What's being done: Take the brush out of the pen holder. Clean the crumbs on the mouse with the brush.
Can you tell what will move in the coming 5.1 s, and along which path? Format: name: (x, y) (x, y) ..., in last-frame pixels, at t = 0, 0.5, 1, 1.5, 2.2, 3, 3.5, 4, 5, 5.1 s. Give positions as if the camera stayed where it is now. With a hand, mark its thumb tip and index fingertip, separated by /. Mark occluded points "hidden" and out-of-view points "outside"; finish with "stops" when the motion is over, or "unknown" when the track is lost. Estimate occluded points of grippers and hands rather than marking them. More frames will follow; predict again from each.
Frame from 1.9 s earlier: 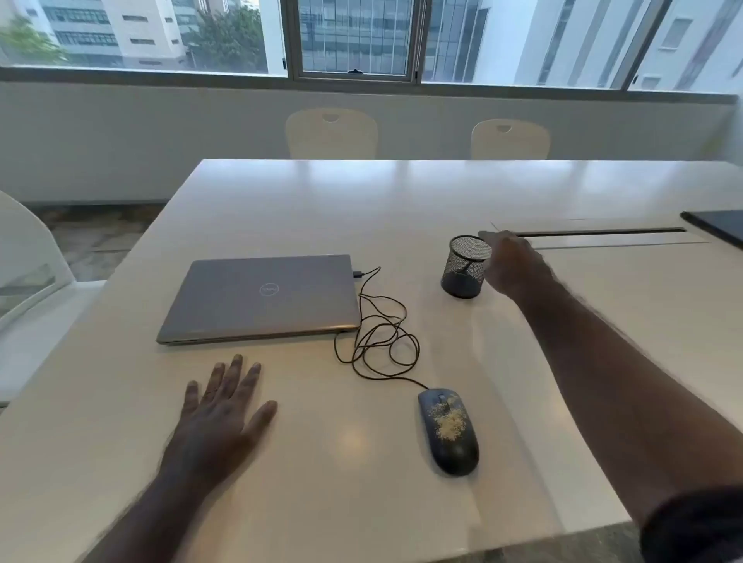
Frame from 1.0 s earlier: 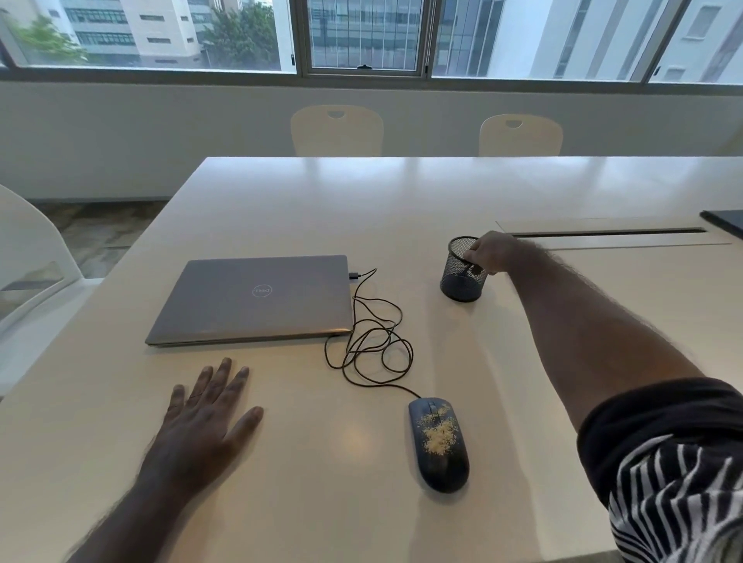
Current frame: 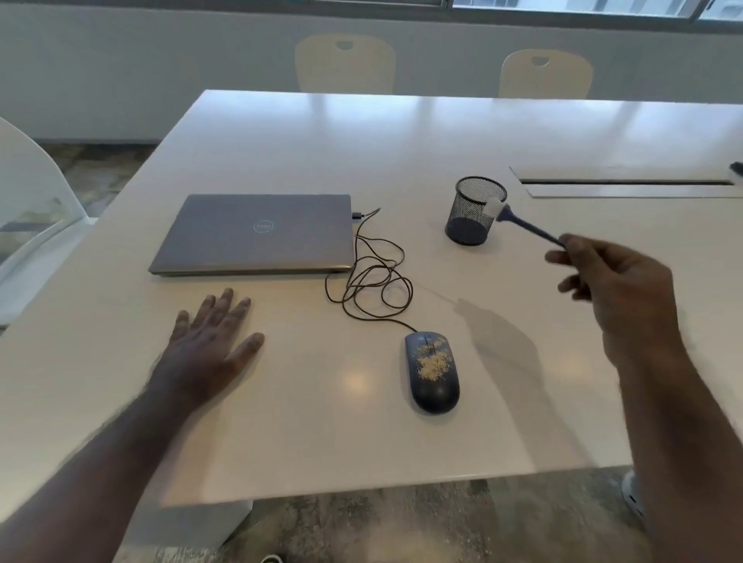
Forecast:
small blue brush with white bristles: (532, 228) (540, 357) (545, 362) (538, 363) (525, 410) outside outside (599, 555) (614, 534) (604, 527)
black wired computer mouse: (432, 371) (432, 371) (432, 371) (432, 372) (436, 434) (409, 562) outside (485, 545) (503, 548) (506, 550)
left hand: (254, 335)/(243, 295) (376, 376)/(353, 299) (443, 421)/(415, 310) (445, 420)/(419, 307) (450, 504)/(423, 354) outside/(399, 458) outside/(448, 462) outside/(481, 442) outside/(500, 444) outside/(505, 446)
right hand: (575, 238)/(563, 241) (568, 396)/(550, 384) (575, 399)/(557, 384) (569, 401)/(551, 386) (569, 456)/(556, 436) outside outside outside outside/(664, 545) outside/(648, 532)

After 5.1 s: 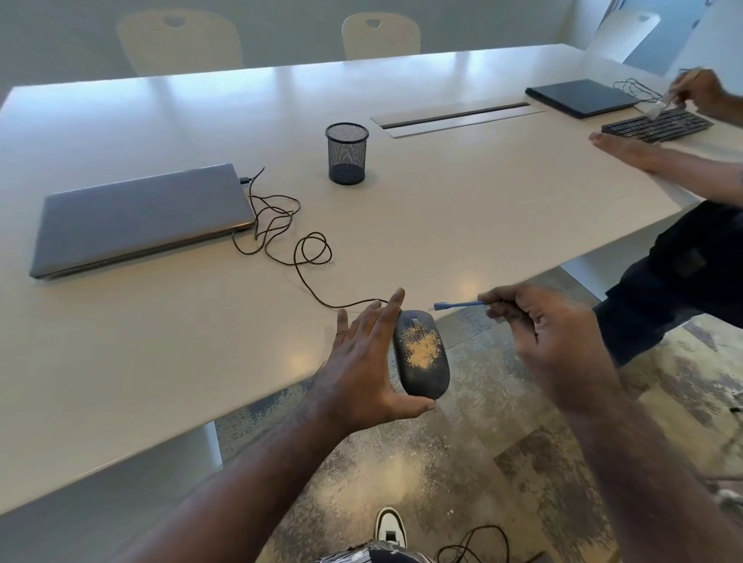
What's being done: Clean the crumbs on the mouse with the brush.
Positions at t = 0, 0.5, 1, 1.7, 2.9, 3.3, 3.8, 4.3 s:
small blue brush with white bristles: (467, 304) (458, 312) (475, 312) (460, 311) (470, 311) (479, 310) (471, 313) (478, 319)
left hand: (441, 405)/(400, 282) (441, 402)/(398, 280) (438, 398)/(395, 279) (441, 397)/(401, 278) (446, 399)/(401, 278) (449, 399)/(403, 278) (448, 392)/(403, 276) (448, 386)/(402, 273)
right hand: (503, 308)/(486, 293) (498, 315)/(477, 302) (519, 314)/(495, 300) (503, 308)/(478, 297) (512, 310)/(486, 301) (523, 308)/(497, 299) (514, 318)/(489, 304) (520, 318)/(495, 305)

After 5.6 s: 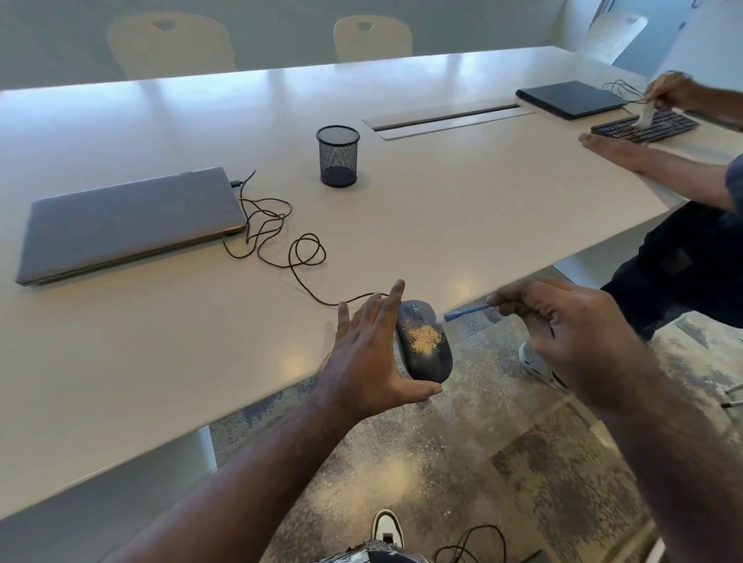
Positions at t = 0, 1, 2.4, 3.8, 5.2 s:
small blue brush with white bristles: (474, 309) (480, 326) (454, 299) (459, 317) (478, 331)
left hand: (444, 387)/(397, 274) (444, 384)/(395, 274) (456, 397)/(404, 271) (455, 398)/(405, 272) (452, 384)/(398, 268)
right hand: (516, 311)/(491, 298) (523, 322)/(497, 312) (489, 305)/(469, 289) (498, 312)/(472, 308) (520, 334)/(497, 322)

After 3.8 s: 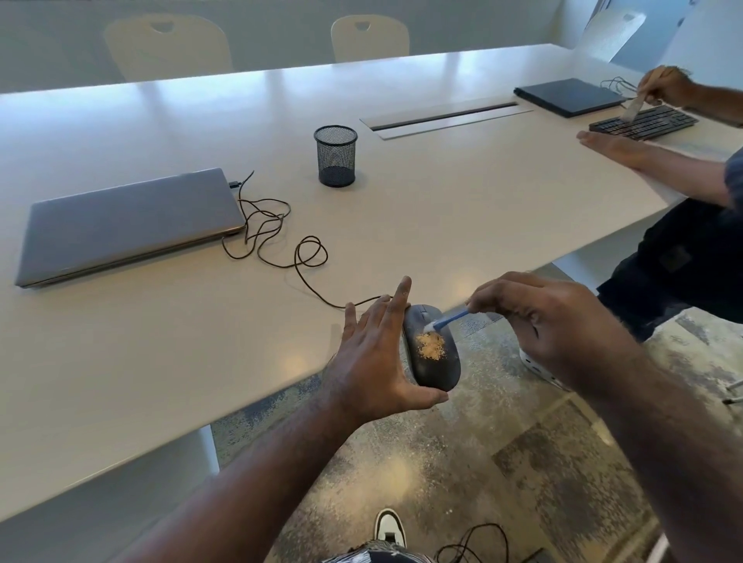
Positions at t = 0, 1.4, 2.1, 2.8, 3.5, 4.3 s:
small blue brush with white bristles: (457, 315) (476, 329) (472, 332) (480, 324) (483, 317) (492, 334)
black wired computer mouse: (432, 348) (429, 338) (429, 338) (426, 335) (427, 334) (422, 330)
left hand: (454, 396)/(403, 271) (451, 382)/(396, 267) (450, 381)/(395, 267) (449, 376)/(392, 264) (448, 376)/(393, 264) (445, 373)/(387, 263)
right hand: (496, 309)/(470, 306) (518, 331)/(494, 319) (515, 332)/(488, 326) (522, 322)/(499, 309) (518, 315)/(500, 302) (532, 330)/(518, 316)

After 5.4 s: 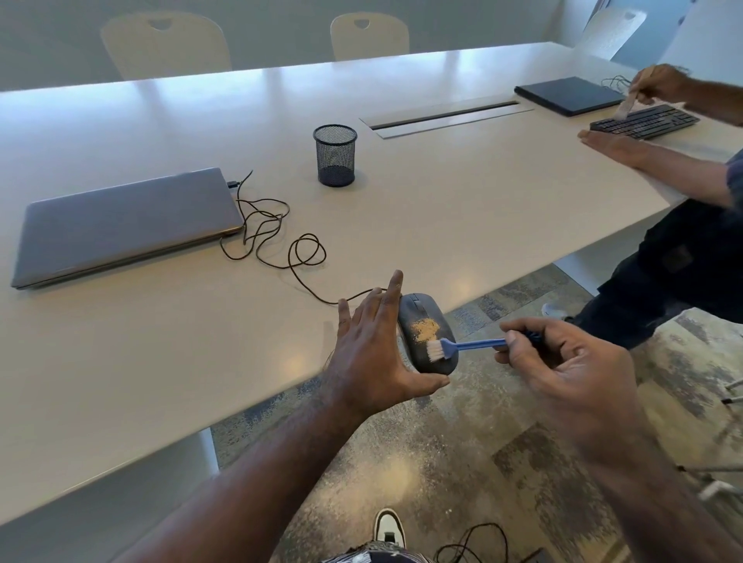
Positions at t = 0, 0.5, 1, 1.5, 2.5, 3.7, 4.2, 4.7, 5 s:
small blue brush with white bristles: (478, 345) (491, 340) (483, 303) (446, 321) (475, 308) (486, 321) (478, 324) (478, 332) (474, 332)
left hand: (452, 378)/(394, 265) (453, 382)/(396, 266) (456, 389)/(400, 269) (459, 396)/(401, 270) (457, 391)/(401, 267) (452, 385)/(398, 266) stops
right hand: (510, 339)/(505, 325) (531, 335)/(523, 320) (529, 312)/(509, 292) (499, 332)/(463, 322) (525, 304)/(496, 297) (536, 321)/(507, 309) (529, 325)/(499, 316) (527, 338)/(501, 322) (512, 325)/(495, 308)

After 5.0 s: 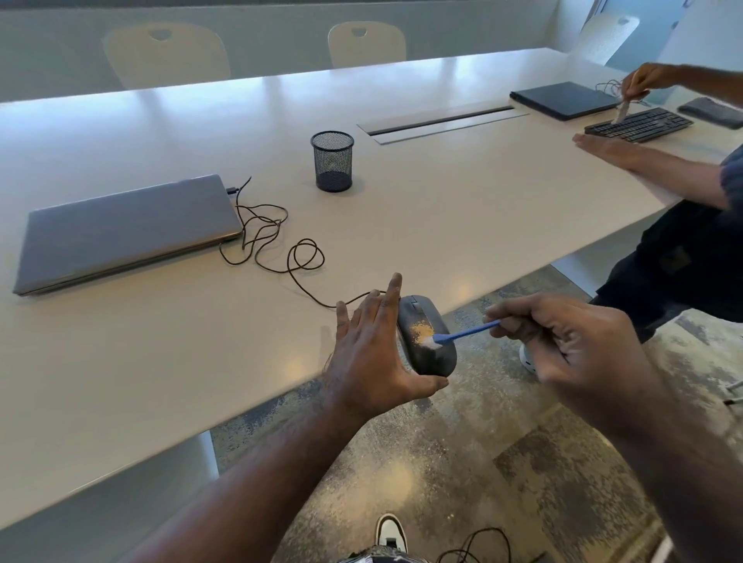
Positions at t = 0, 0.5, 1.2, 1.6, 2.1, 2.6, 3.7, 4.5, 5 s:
small blue brush with white bristles: (468, 332) (474, 335) (476, 331) (480, 325) (486, 338) (488, 328) (456, 329) (470, 328) (473, 314)
right hand: (505, 325)/(488, 309) (502, 328)/(492, 302) (508, 319)/(497, 307) (509, 332)/(496, 312) (524, 334)/(505, 318) (528, 318)/(513, 301) (504, 334)/(478, 323) (519, 326)/(490, 314) (521, 312)/(494, 301)

